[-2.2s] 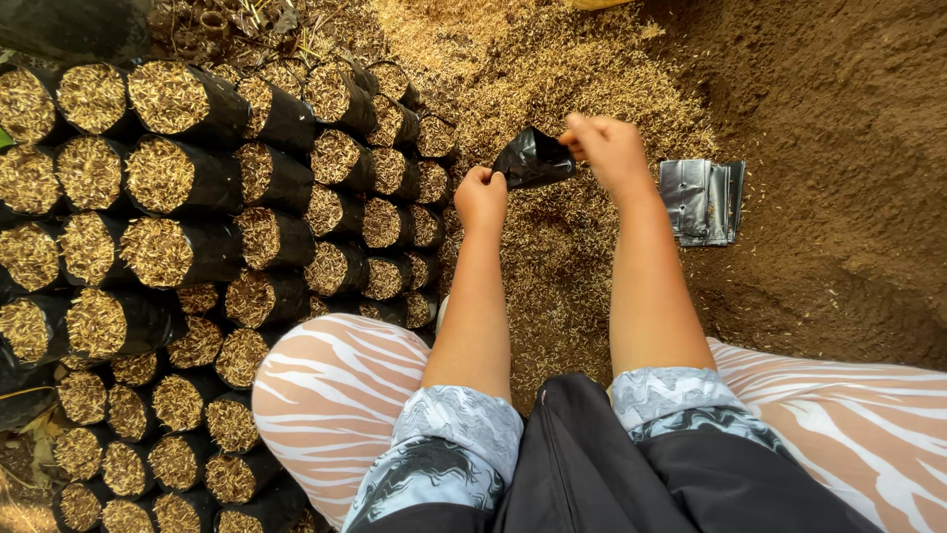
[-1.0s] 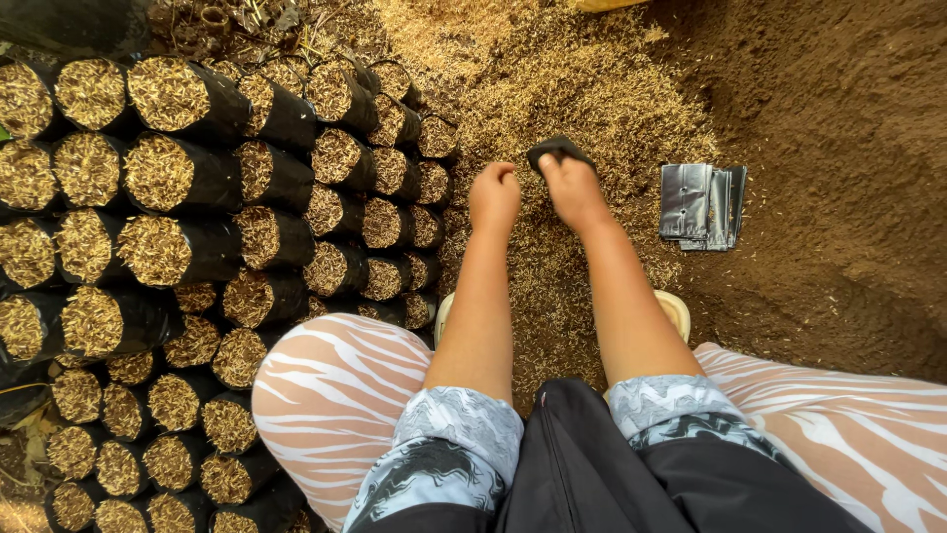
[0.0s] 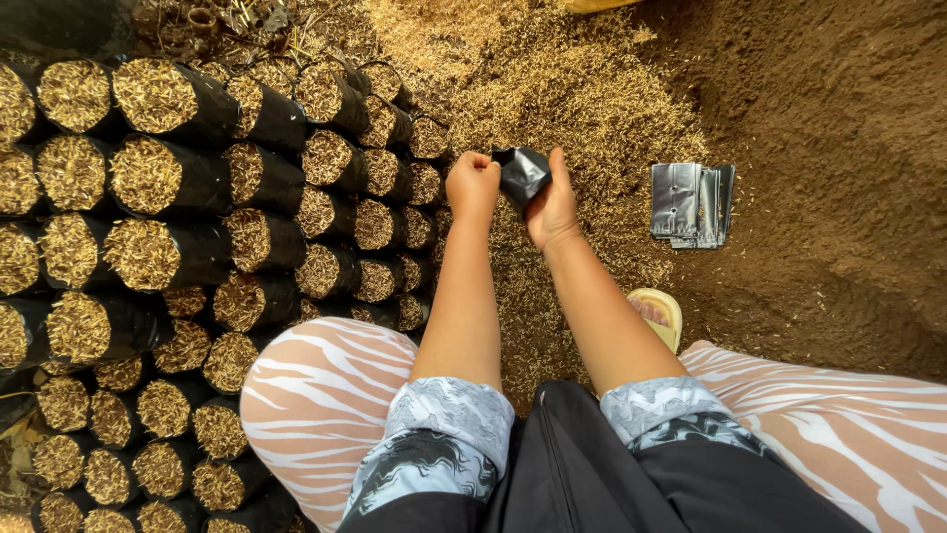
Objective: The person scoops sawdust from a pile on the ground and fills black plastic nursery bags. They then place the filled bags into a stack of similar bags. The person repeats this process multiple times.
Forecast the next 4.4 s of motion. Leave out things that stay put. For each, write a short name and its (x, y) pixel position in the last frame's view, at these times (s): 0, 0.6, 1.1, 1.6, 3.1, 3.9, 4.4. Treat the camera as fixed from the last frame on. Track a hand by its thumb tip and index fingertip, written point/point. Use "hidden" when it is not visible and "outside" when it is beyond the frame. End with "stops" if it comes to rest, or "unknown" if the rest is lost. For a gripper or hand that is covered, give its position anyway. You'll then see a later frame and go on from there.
black plastic nursery bag: (522, 175) (543, 176) (531, 160) (510, 162) (535, 179) stops
left hand: (494, 166)/(486, 165) (511, 175)/(506, 166) (518, 166)/(518, 161) (485, 162)/(483, 165) (514, 178)/(511, 177) (520, 179)/(514, 182) (545, 196)/(527, 218)
right hand: (556, 153)/(524, 158) (583, 135)/(533, 156) (552, 130)/(524, 154) (525, 213)/(544, 163) (559, 163)/(567, 144) (565, 157)/(582, 128) (600, 131)/(594, 133)

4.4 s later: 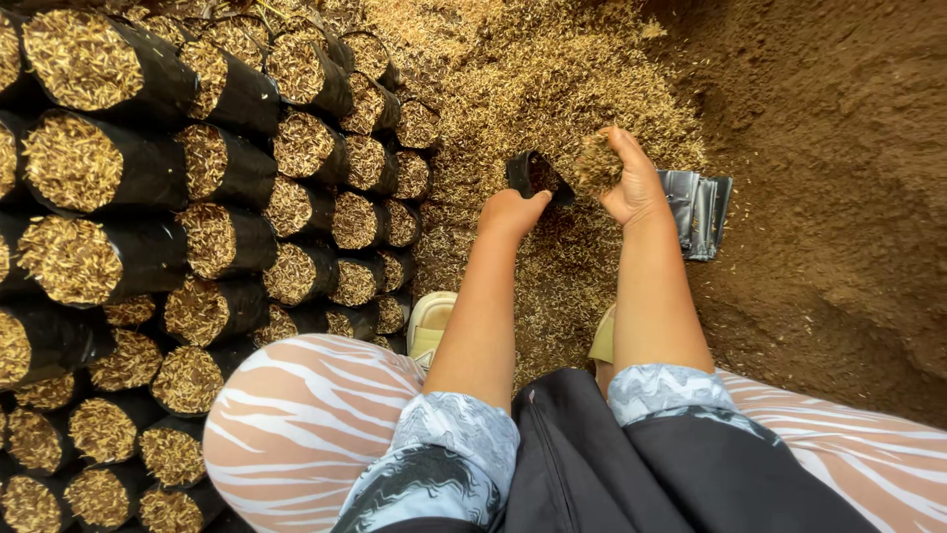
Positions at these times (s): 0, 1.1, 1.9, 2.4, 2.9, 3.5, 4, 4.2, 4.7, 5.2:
black plastic nursery bag: (539, 179) (546, 181) (553, 177) (548, 172) (548, 174) (544, 174) (555, 175) (571, 180) (549, 175) (550, 190)
left hand: (546, 196)/(523, 217) (535, 189)/(539, 204) (533, 193)/(537, 207) (543, 188)/(541, 201) (550, 197)/(550, 197) (537, 198)/(538, 207) (553, 187)/(533, 181) (563, 178)/(565, 143) (519, 175)/(515, 182) (532, 196)/(526, 187)
right hand: (612, 133)/(605, 133) (562, 166)/(570, 170) (588, 193)/(588, 183) (582, 154)/(572, 147) (561, 206)/(561, 193) (572, 209)/(547, 189) (588, 195)/(565, 184) (586, 191)/(592, 203) (568, 184)/(579, 179) (575, 200)/(575, 192)

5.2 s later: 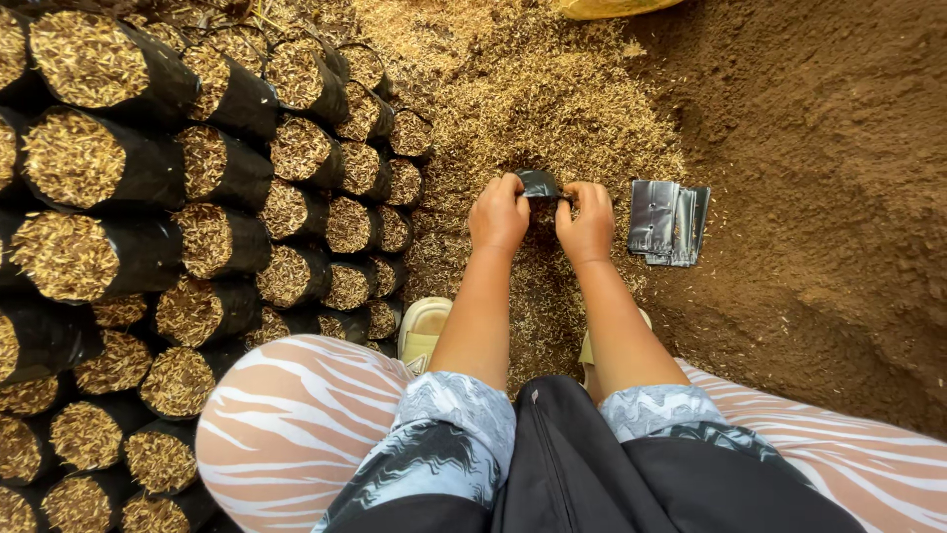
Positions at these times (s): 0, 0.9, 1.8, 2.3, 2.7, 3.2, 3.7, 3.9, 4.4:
black plastic nursery bag: (540, 192) (538, 181) (550, 188) (542, 187) (530, 180) (530, 190) (522, 189) (533, 194) (516, 182)
left hand: (522, 198)/(517, 190) (513, 183)/(509, 185) (546, 183)/(533, 183) (527, 182)/(517, 174) (525, 193)/(501, 177) (512, 188)/(505, 194) (508, 187)/(501, 189) (516, 180)/(502, 174) (514, 183)/(504, 182)
right hand: (564, 203)/(564, 196) (525, 215)/(523, 198) (539, 228)/(565, 193) (581, 184)/(574, 181) (571, 146)/(559, 145) (563, 186)/(540, 173) (546, 197)/(522, 183) (573, 143)/(559, 128) (489, 141)/(484, 129)

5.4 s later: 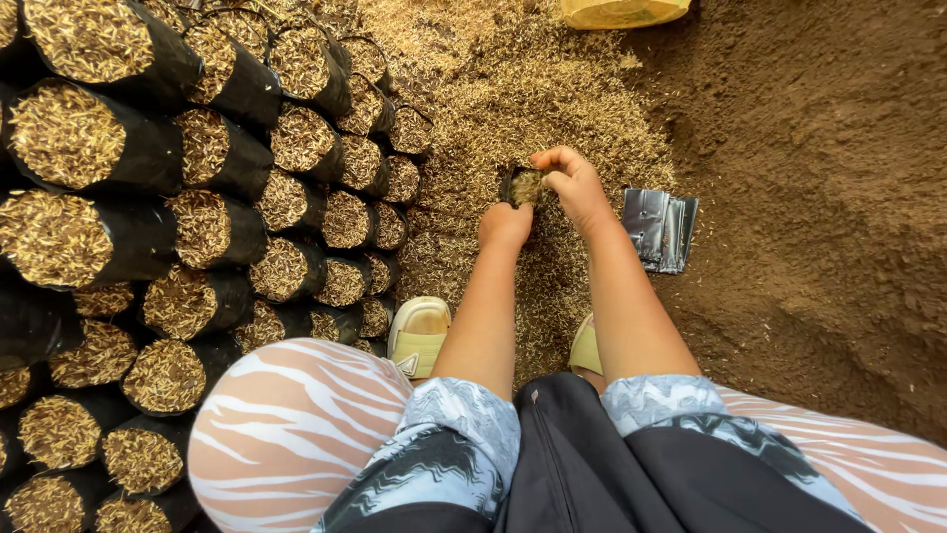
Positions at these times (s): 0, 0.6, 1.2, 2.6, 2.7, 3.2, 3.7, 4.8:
left hand: (527, 206)/(516, 220) (523, 213)/(522, 220) (528, 205)/(511, 218) (509, 187)/(498, 201) (508, 187)/(499, 201) (504, 188)/(500, 198) (512, 196)/(499, 203) (515, 182)/(497, 197)
right hand: (548, 178)/(538, 165) (538, 215)/(525, 186) (586, 185)/(584, 173) (561, 179)/(550, 168) (548, 181)/(532, 172) (538, 233)/(522, 184) (547, 215)/(529, 190) (563, 126)/(569, 114)

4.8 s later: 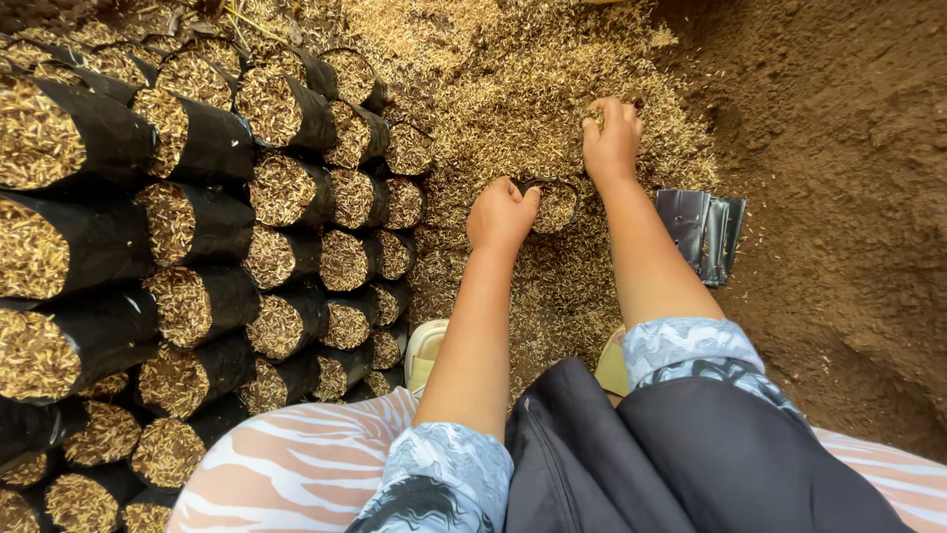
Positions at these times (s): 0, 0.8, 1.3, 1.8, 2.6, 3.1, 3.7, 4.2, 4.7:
left hand: (534, 192)/(514, 210) (522, 202)/(521, 211) (536, 197)/(522, 184) (536, 187)/(528, 183) (538, 202)/(515, 216) (523, 203)/(518, 213) (539, 181)/(524, 178) (536, 185)/(515, 204) (537, 202)/(520, 218)
right hand: (588, 119)/(594, 105) (575, 221)/(559, 190) (574, 201)/(575, 186) (552, 194)/(569, 189) (587, 194)/(584, 178) (548, 236)/(540, 202) (564, 184)/(573, 168) (558, 195)/(589, 185) (574, 199)/(588, 208)

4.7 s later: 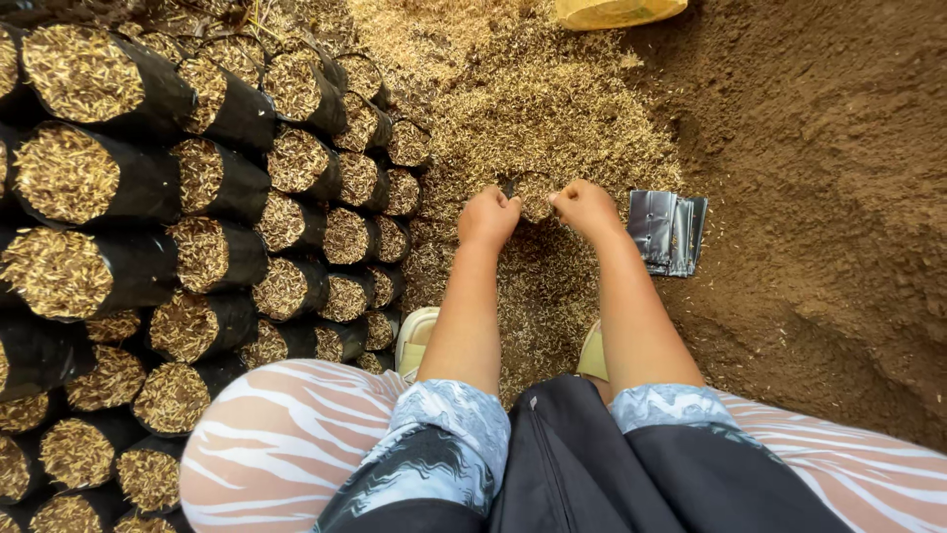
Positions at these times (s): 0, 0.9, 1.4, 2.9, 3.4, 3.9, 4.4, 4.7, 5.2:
black plastic nursery bag: (531, 200) (170, 142) (67, 332) (43, 355) stops
flat black plastic nursery bag: hidden hidden hidden hidden (647, 197) (679, 193) (569, 170) (541, 200) (514, 193)
flat black plastic nursery bag: hidden hidden hidden hidden (652, 196) (684, 190) (574, 163) (557, 184) (593, 212)
left hand: (518, 198)/(503, 213) (105, 148)/(121, 151) (40, 349)/(44, 365) (581, 166)/(560, 154) (566, 187)/(550, 176) (567, 191)/(550, 180) (565, 177)/(560, 168) (530, 195)/(529, 192) (509, 203)/(509, 201)
right hand: (551, 197)/(565, 206) (233, 93)/(263, 100) (98, 286)/(131, 279) (605, 170)/(608, 151) (646, 218)/(650, 213) (683, 197)/(687, 194) (576, 188)/(574, 177) (565, 206)/(557, 200) (615, 211)/(602, 209)

